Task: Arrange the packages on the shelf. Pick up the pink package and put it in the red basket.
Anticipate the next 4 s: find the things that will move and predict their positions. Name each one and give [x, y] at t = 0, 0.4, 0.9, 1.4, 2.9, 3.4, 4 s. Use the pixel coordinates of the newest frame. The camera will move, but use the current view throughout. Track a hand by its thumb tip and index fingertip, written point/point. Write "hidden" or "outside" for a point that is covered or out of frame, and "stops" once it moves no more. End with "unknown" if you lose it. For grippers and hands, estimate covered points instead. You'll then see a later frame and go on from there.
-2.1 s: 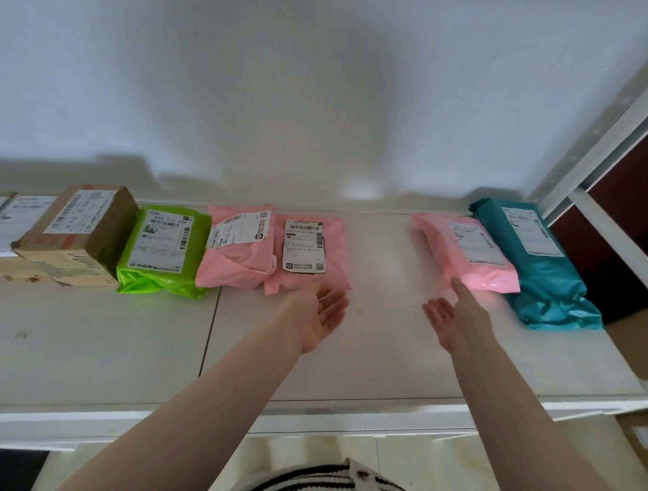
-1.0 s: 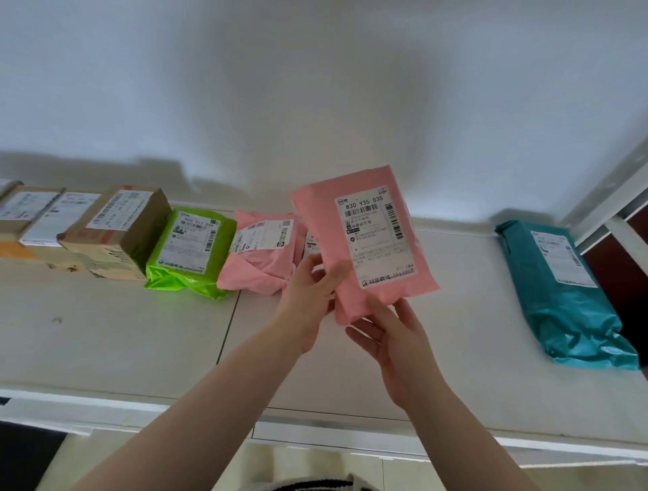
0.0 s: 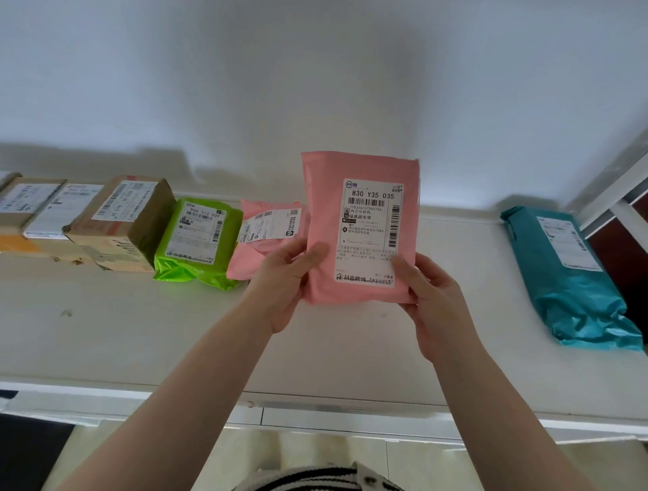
flat pink mailer package: [361, 228] [364, 228] [368, 228] [373, 234] [435, 316] outside hidden
left hand: [324, 248]/[331, 238] [326, 250]/[332, 237] [332, 249]/[338, 237] [338, 255]/[344, 243] [387, 317]/[398, 312] outside unknown
right hand: [395, 262]/[390, 251] [397, 262]/[392, 250] [402, 263]/[399, 250] [407, 268]/[403, 256] [464, 355]/[458, 344] outside unknown

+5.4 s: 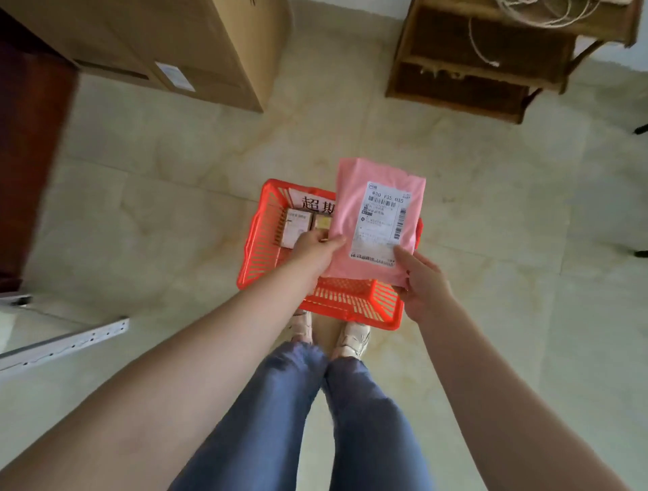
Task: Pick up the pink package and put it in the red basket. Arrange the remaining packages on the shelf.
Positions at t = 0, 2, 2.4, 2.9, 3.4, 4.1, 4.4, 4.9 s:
flat pink mailer package: [376, 221] [358, 249] [353, 266] [353, 266] [353, 266] hidden hidden hidden
right hand: [392, 252]/[388, 250] [363, 252]/[363, 255] [333, 243]/[330, 241] [110, 406]/[92, 407] outside unknown

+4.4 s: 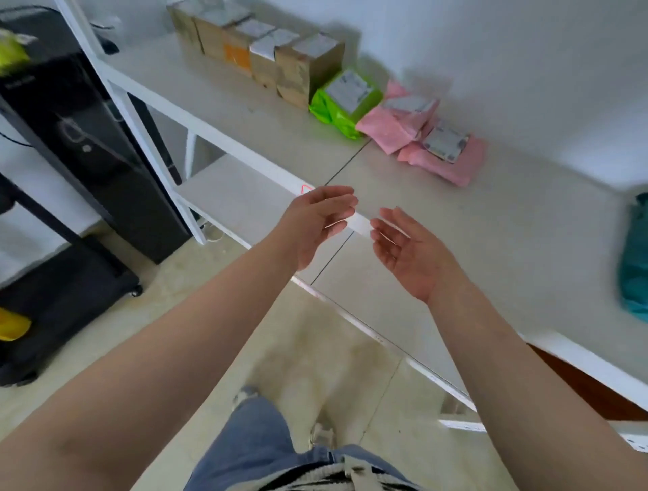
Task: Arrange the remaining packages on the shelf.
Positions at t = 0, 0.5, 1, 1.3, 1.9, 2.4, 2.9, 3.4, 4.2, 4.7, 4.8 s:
teal mailer package: [638, 261] [638, 261] [638, 261] [638, 261] outside outside [601, 155] [576, 145] [576, 145] [569, 148] [567, 148]
left hand: [354, 202]/[354, 191] [394, 125]/[395, 122] [502, 173]/[499, 173] [577, 203]/[567, 209] [618, 220]/[581, 237] [626, 204]/[583, 222] [600, 137]/[591, 168] [561, 150]/[533, 161] [534, 151]/[523, 160] [524, 156]/[512, 161] [524, 157]/[510, 159]
right hand: [388, 210]/[380, 212] [424, 161]/[418, 161] [552, 214]/[535, 241] outside/[638, 300] outside outside [624, 201]/[642, 191] [585, 201]/[593, 199] [582, 184]/[578, 189] [578, 185]/[569, 190] [577, 185]/[567, 191]

